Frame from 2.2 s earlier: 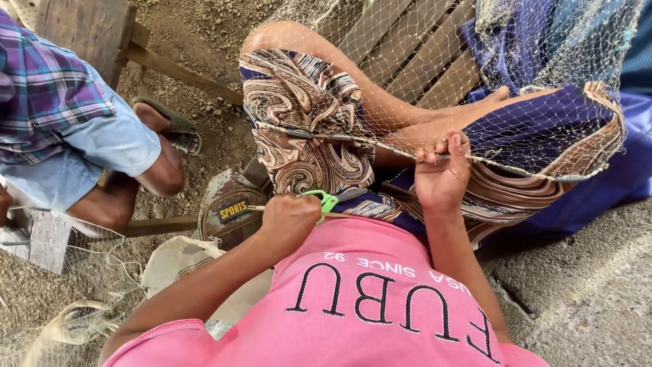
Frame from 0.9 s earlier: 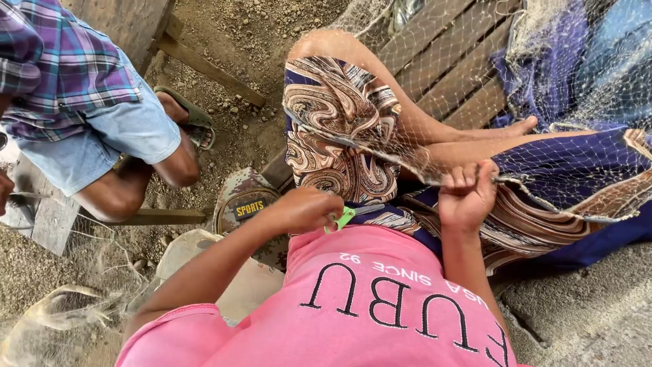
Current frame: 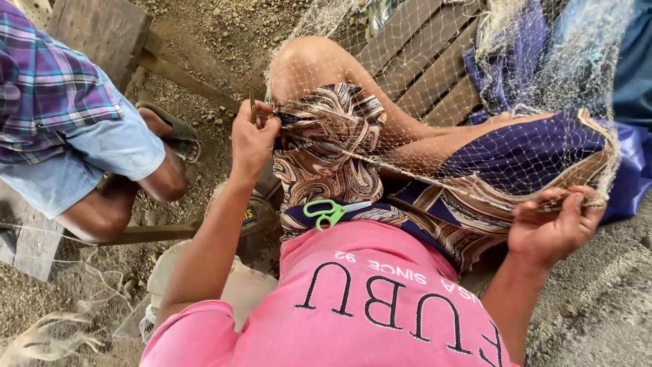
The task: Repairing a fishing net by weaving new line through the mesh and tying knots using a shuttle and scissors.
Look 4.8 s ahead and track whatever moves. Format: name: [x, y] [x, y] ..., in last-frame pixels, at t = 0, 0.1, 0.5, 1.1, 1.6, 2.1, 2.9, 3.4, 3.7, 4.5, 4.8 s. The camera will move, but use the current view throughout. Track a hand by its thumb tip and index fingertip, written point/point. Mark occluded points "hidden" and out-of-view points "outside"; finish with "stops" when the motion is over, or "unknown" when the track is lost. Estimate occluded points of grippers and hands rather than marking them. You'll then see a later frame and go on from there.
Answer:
thin wooden netting shuttle: [254, 110] [258, 109] [252, 118] [244, 132] [238, 143] [277, 156] [264, 153] [246, 140] [243, 129] [311, 214] [308, 215]
white mesh fishing net: [458, 112] [461, 113] [455, 121] [455, 105] [448, 96] [456, 100] [452, 105] [447, 104] [449, 105] [456, 105] [455, 110]
left hand: [276, 119]/[271, 112] [277, 119]/[272, 105] [284, 119]/[274, 118] [274, 78]/[273, 94] [252, 130]/[252, 129] [309, 169]/[302, 163] [295, 153]/[290, 151] [273, 128]/[273, 124] [268, 117]/[268, 113] [321, 221]/[322, 212] [321, 224]/[317, 216]
right hand: [580, 192]/[580, 191] [596, 200]/[593, 197] [583, 196]/[592, 188] [426, 175]/[414, 156] [494, 178]/[479, 176] [572, 191]/[562, 191] [551, 191]/[546, 186] [435, 198]/[436, 180] [413, 153]/[410, 150] [438, 169]/[429, 155] [435, 179]/[429, 167]

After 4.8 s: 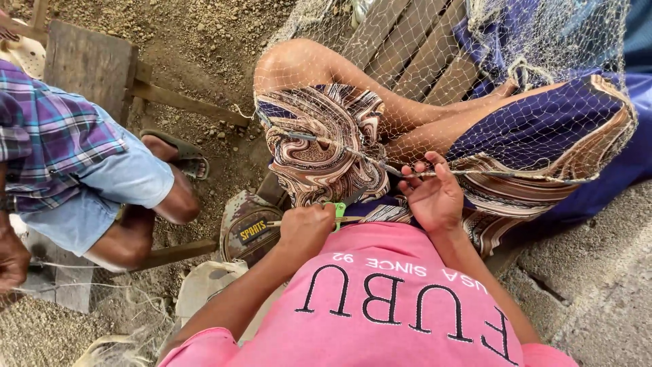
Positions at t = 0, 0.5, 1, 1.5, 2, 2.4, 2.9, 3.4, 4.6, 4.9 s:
green-handled scissors: [340, 211] [339, 214] [336, 206] [344, 205] [355, 203] [357, 200] [351, 189] [352, 187] [350, 179] [347, 168]
thin wooden netting shuttle: [316, 221] [304, 222] [310, 212] [317, 211] [328, 208] [329, 207] [326, 200] [327, 201] [323, 182] [320, 179]
white mesh fishing net: [448, 92] [444, 94] [437, 94] [441, 101] [442, 102] [439, 102] [433, 98] [430, 99] [431, 100] [433, 95]
left hand: [330, 228]/[324, 221] [327, 232]/[328, 221] [324, 225]/[326, 218] [330, 224]/[341, 220] [343, 220]/[351, 217] [346, 218]/[346, 220] [339, 211]/[332, 211] [342, 208]/[327, 208] [330, 190]/[311, 199] [331, 187]/[327, 187]
right hand: [439, 167]/[430, 155] [417, 154]/[412, 153] [409, 161]/[400, 151] [420, 161]/[413, 148] [410, 181]/[409, 165] [398, 160]/[395, 147] [394, 154]/[393, 149] [388, 159]/[393, 147] [385, 160]/[394, 137] [402, 160]/[401, 145]

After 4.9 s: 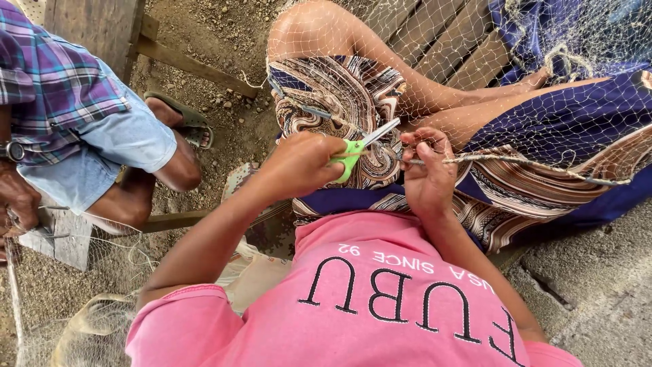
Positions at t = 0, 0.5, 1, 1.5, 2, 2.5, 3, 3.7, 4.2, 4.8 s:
green-handled scissors: [360, 148] [380, 169] [381, 166] [378, 157] [373, 158] [380, 156] [373, 166] [350, 209] [350, 199] [350, 199]
thin wooden netting shuttle: [331, 157] [348, 184] [351, 181] [345, 176] [342, 181] [347, 180] [340, 184] [325, 212] [320, 194] [332, 178]
white mesh fishing net: [464, 76] [465, 79] [469, 78] [466, 79] [465, 79] [467, 80] [465, 78] [450, 71] stops
left hand: [342, 167]/[337, 167] [367, 194]/[351, 182] [370, 189]/[352, 180] [370, 182]/[352, 173] [347, 170]/[348, 171] [353, 162]/[354, 165] [339, 175]/[344, 179] [330, 210]/[333, 214] [331, 191]/[330, 199] [339, 176]/[344, 178]
right hand: [419, 145]/[421, 129] [427, 146]/[420, 139] [424, 148]/[419, 140] [425, 145]/[419, 137] [426, 145]/[414, 133] [427, 146]/[413, 131] [429, 144]/[420, 123] [407, 133]/[402, 125] [410, 136]/[402, 132] [403, 137]/[398, 131]

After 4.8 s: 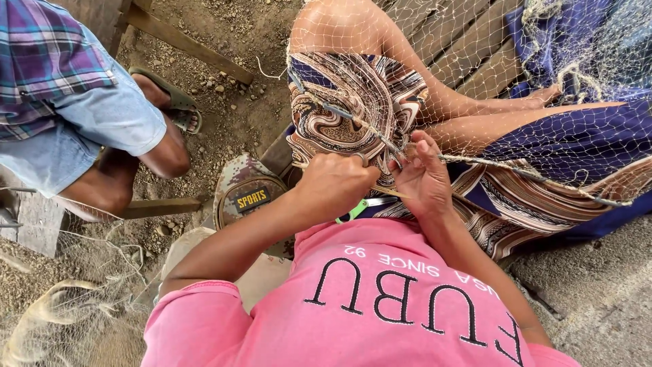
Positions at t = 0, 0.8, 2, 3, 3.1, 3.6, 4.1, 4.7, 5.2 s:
thin wooden netting shuttle: [351, 181] [329, 197] [413, 142] [405, 159] [381, 165] [341, 160] [341, 171] [337, 166] [316, 148]
white mesh fishing net: [479, 82] [478, 85] [481, 85] [487, 87] [486, 88] [502, 83] [516, 77] [516, 74] [511, 66]
left hand: [359, 180]/[363, 182] [354, 205]/[348, 214] [422, 148]/[431, 141] [426, 156]/[425, 146] [409, 162]/[416, 153] [340, 132]/[343, 146] [364, 151]/[361, 151] [354, 136]/[354, 140] [341, 137]/[338, 132]
right hand: [424, 145]/[419, 137] [450, 140]/[437, 131] [442, 144]/[441, 140] [467, 158]/[461, 152] [483, 163]/[477, 156] [587, 187]/[593, 164] outside outside outside

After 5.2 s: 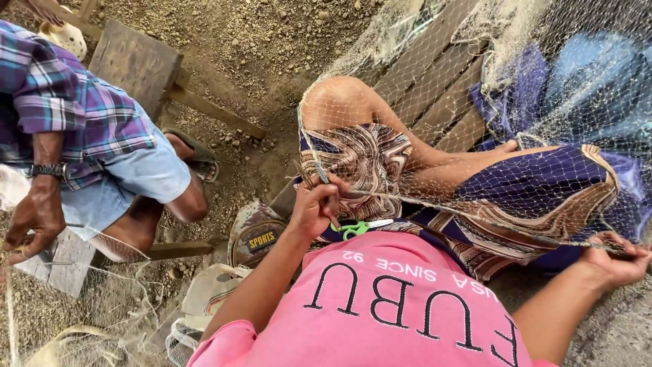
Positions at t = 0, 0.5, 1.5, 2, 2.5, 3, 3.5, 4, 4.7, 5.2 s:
green-handled scissors: [362, 226] [362, 226] [362, 226] [362, 226] [362, 223] [356, 219] [390, 141] [408, 135] [369, 208] [353, 226]
thin wooden netting shuttle: [318, 195] [282, 184] [315, 232] [315, 230] [323, 227] [329, 217] [365, 138] [381, 132] [336, 213] [325, 233]
white mesh fishing net: [474, 127] [480, 115] [473, 106] [474, 108] [473, 103] [473, 107] [475, 104] [476, 103] [477, 101] [471, 98]
left hand: [337, 187]/[335, 183] [299, 172]/[292, 169] [342, 237]/[340, 243] [341, 239]/[335, 239] [348, 234]/[347, 229] [341, 232]/[339, 227] [371, 165]/[370, 167] [394, 150]/[382, 159] [350, 225]/[349, 214] [341, 235]/[345, 229]
right hand: [643, 246]/[638, 254] [634, 226]/[640, 214] [598, 215]/[615, 212] [442, 100]/[442, 97] [439, 99]/[435, 100] [446, 102]/[440, 104] [447, 102]/[443, 109] [448, 106]/[445, 112] [410, 175]/[411, 190] [429, 163]/[418, 150]

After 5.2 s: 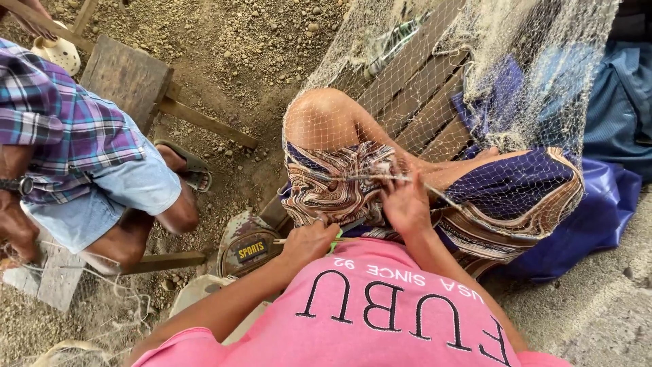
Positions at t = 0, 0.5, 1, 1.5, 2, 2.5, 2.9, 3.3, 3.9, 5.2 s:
green-handled scissors: [338, 233] [325, 240] [325, 240] [325, 240] [325, 240] hidden hidden hidden hidden hidden
thin wooden netting shuttle: [311, 241] [310, 185] [362, 117] [373, 128] [421, 141] [466, 246] [473, 266] [479, 267] [485, 267] [532, 314]
white mesh fishing net: [453, 107] [457, 97] [459, 106] [459, 106] [459, 106] [452, 112] [452, 116] [453, 116] [452, 117] [446, 119]
left hand: [327, 243]/[331, 237] [339, 186]/[340, 179] [360, 120]/[377, 115] [376, 130]/[392, 126] [450, 171]/[463, 172] [483, 269]/[484, 264] [489, 279]/[492, 284] [498, 279]/[499, 285] [502, 274]/[506, 284] [537, 315]/[560, 334]
right hand: [409, 171]/[400, 159] [432, 145]/[430, 129] [437, 137]/[427, 132] [438, 139]/[428, 138] [427, 144]/[431, 142] [413, 151]/[417, 139] [418, 147]/[421, 139] [423, 143]/[423, 136] [423, 143]/[426, 139] [413, 152]/[418, 149]

